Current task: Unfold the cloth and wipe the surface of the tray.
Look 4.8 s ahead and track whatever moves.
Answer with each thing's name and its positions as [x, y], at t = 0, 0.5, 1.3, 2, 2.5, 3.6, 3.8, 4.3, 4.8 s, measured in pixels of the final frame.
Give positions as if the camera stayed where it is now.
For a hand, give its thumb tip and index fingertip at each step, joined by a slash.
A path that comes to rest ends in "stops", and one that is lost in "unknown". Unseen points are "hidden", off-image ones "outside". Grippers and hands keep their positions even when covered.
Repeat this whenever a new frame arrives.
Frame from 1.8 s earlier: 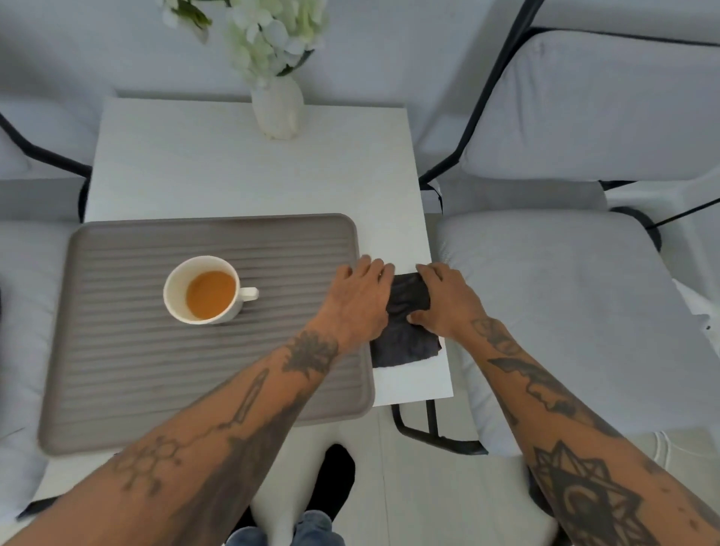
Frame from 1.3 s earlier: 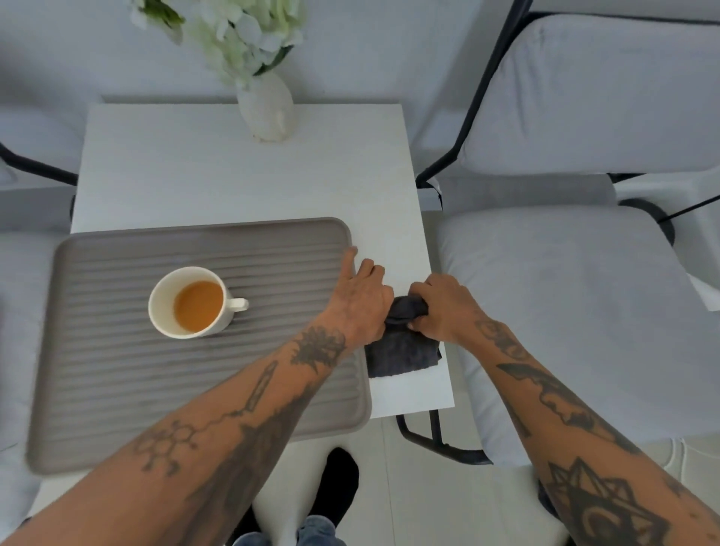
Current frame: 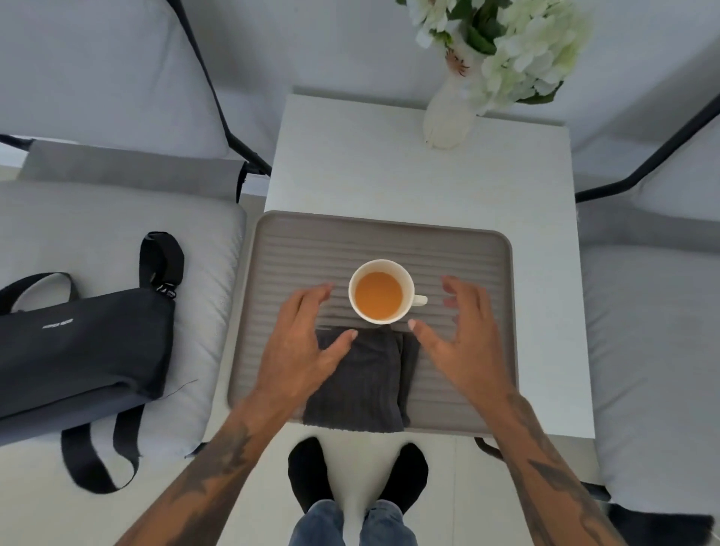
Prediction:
dark gray cloth: [360, 378] [360, 378] [360, 378] [360, 374] [418, 364] [321, 334] [352, 343] [326, 354] [453, 361]
white cup of tea: [381, 292] [381, 292] [289, 237] stops
left hand: [355, 335]/[331, 284] [378, 328]/[367, 259] [283, 270]/[276, 209] [280, 376]/[262, 341] [281, 396]/[249, 353] [282, 391]/[267, 343] [285, 389]/[268, 342] [282, 387]/[269, 344] [292, 389]/[274, 344]
right hand: [412, 324]/[439, 280] [377, 329]/[397, 264] [292, 267]/[307, 207] [309, 421]/[318, 361] [402, 383]/[403, 348] [308, 358]/[295, 322] [356, 375]/[335, 348] [319, 395]/[297, 369] [434, 388]/[424, 355]

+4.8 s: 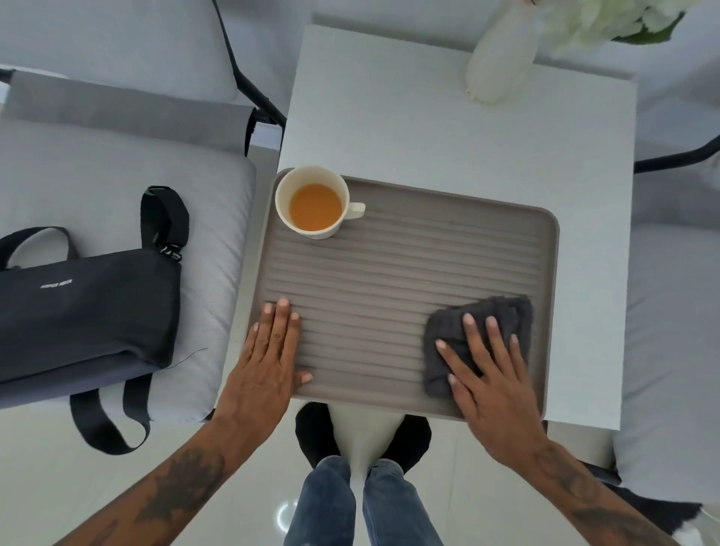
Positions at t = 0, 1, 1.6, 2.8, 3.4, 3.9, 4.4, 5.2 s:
dark gray cloth: [477, 343] [371, 274] [498, 287] [398, 233] [417, 248] [466, 268] [388, 272] [350, 289]
right hand: [458, 373]/[448, 337] [340, 292]/[341, 263] [483, 295]/[492, 271] [388, 251]/[378, 224] [396, 267]/[388, 235] [436, 277]/[445, 245] [357, 287]/[363, 251] [337, 325]/[324, 291]

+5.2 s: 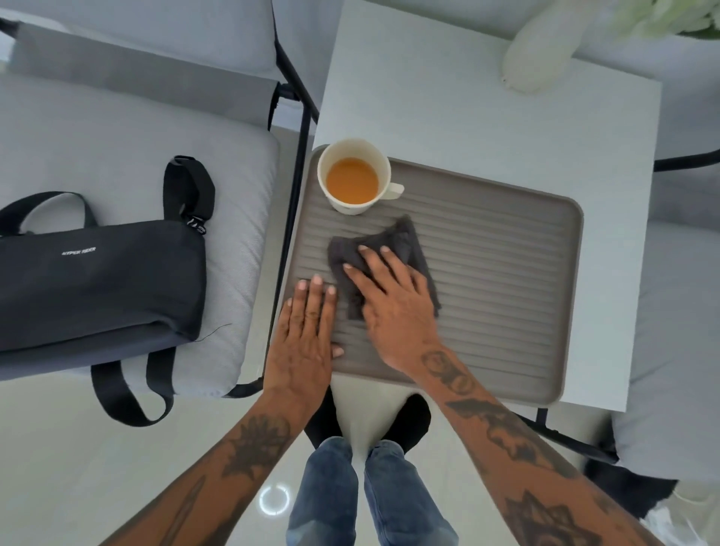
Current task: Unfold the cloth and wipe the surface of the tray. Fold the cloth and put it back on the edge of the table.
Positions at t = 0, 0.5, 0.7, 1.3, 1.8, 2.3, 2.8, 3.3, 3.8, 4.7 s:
dark gray cloth: [380, 270] [382, 302] [390, 316] [386, 325] [459, 332] [455, 306] [387, 286] [480, 323] [519, 336] [535, 333]
left hand: [342, 334]/[323, 281] [331, 340]/[317, 283] [332, 347]/[318, 285] [324, 366]/[320, 290] [332, 349]/[320, 289] [336, 354]/[320, 289] [339, 345]/[319, 282] [399, 330]/[371, 289] [510, 325]/[508, 318] [599, 391]/[509, 255]
right hand: [370, 304]/[355, 271] [361, 337]/[345, 307] [400, 361]/[369, 331] [380, 356]/[354, 329] [436, 352]/[423, 317] [444, 328]/[437, 308] [377, 311]/[372, 287] [500, 312]/[487, 284] [612, 286]/[540, 283] [641, 314]/[601, 273]

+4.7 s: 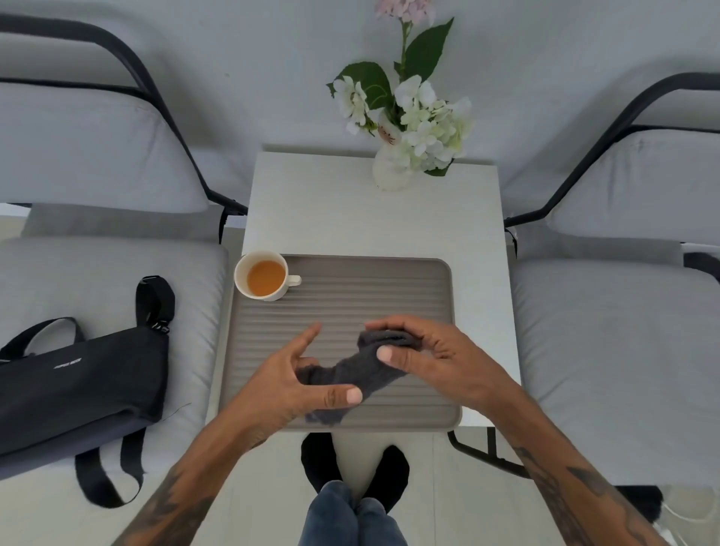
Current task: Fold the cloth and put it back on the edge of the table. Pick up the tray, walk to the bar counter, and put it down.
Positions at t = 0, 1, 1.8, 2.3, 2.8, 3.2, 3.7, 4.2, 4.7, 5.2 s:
dark gray cloth: [358, 373] [511, 290] [494, 334] stops
white cup of tea: [263, 276] [263, 276] [263, 276] [265, 276] [270, 277] [272, 279] [327, 321] [357, 344] stops
left hand: [365, 404]/[339, 323] [492, 327]/[499, 314] [348, 373]/[350, 357] [255, 311]/[246, 247] [253, 300]/[252, 249] [247, 305]/[253, 255] [301, 347]/[310, 292] [339, 371]/[344, 317] [276, 326]/[273, 313] [234, 332]/[223, 325]
right hand: [381, 352]/[365, 330] [556, 324]/[546, 305] [450, 348]/[447, 330] [262, 304]/[277, 243] [263, 300]/[272, 246] [269, 298]/[270, 249] [326, 342]/[327, 289] [361, 365]/[364, 315] [426, 333]/[432, 322] [450, 342]/[465, 342]

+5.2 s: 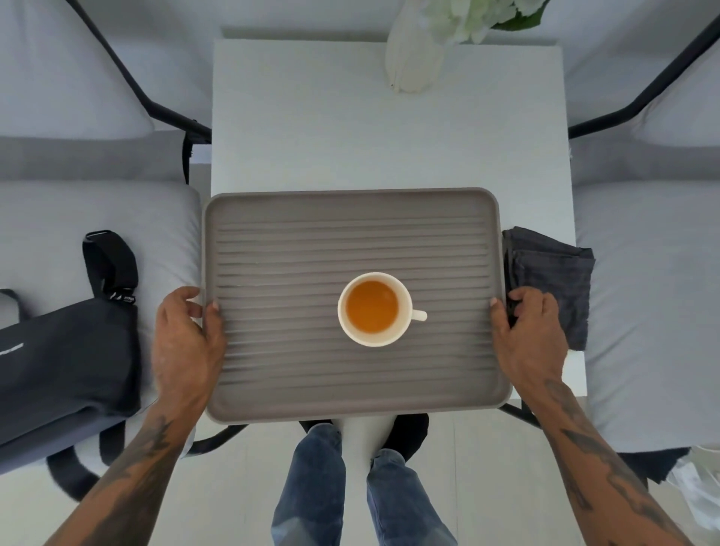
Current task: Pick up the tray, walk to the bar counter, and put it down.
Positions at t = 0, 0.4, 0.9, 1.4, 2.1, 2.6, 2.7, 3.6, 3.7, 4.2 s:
white cup of tea: [375, 310] [375, 310] [357, 318] [355, 434] hidden hidden hidden hidden hidden hidden
gray ribbed tray: [356, 304] [355, 304] [336, 314] [274, 475] hidden hidden hidden hidden hidden hidden
left hand: [212, 303]/[197, 294] [210, 304]/[201, 303] [169, 320]/[163, 317] outside unknown
right hand: [497, 300]/[516, 298] [499, 285]/[509, 300] [499, 291]/[506, 315] outside unknown

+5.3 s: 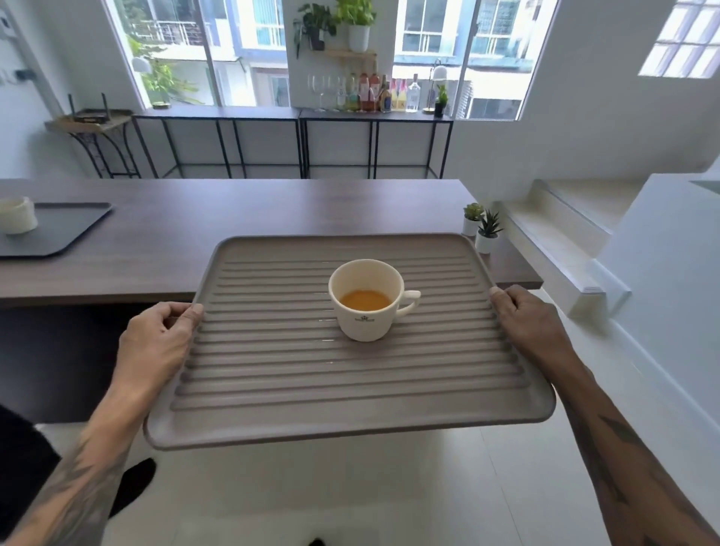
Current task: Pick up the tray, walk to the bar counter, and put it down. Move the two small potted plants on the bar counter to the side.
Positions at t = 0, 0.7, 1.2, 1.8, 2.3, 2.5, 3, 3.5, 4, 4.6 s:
white cup of tea: [367, 298] [368, 229] [368, 227] stops
gray ribbed tray: [350, 334] [356, 277] [353, 278] [351, 286] [356, 252] stops
round green succulent in white pot: [472, 218] [472, 218] [472, 218] [472, 218] [472, 218] [472, 218] [471, 217] [459, 194] [322, 170] [250, 200]
spiky dark succulent in white pot: [488, 233] [488, 233] [488, 233] [488, 233] [488, 233] [488, 233] [486, 234] [488, 240] [476, 226] [290, 151]
left hand: [203, 301]/[206, 308] [271, 237]/[271, 245] [282, 241]/[281, 246] [275, 251]/[269, 263] unknown
right hand: [495, 284]/[497, 311] [444, 232]/[449, 244] [433, 230]/[437, 240] [433, 232]/[437, 242] [448, 245]/[456, 251] [478, 259]/[488, 247] [468, 241]/[494, 225] [474, 246]/[492, 237] [459, 231]/[472, 227] [286, 164]/[287, 152]

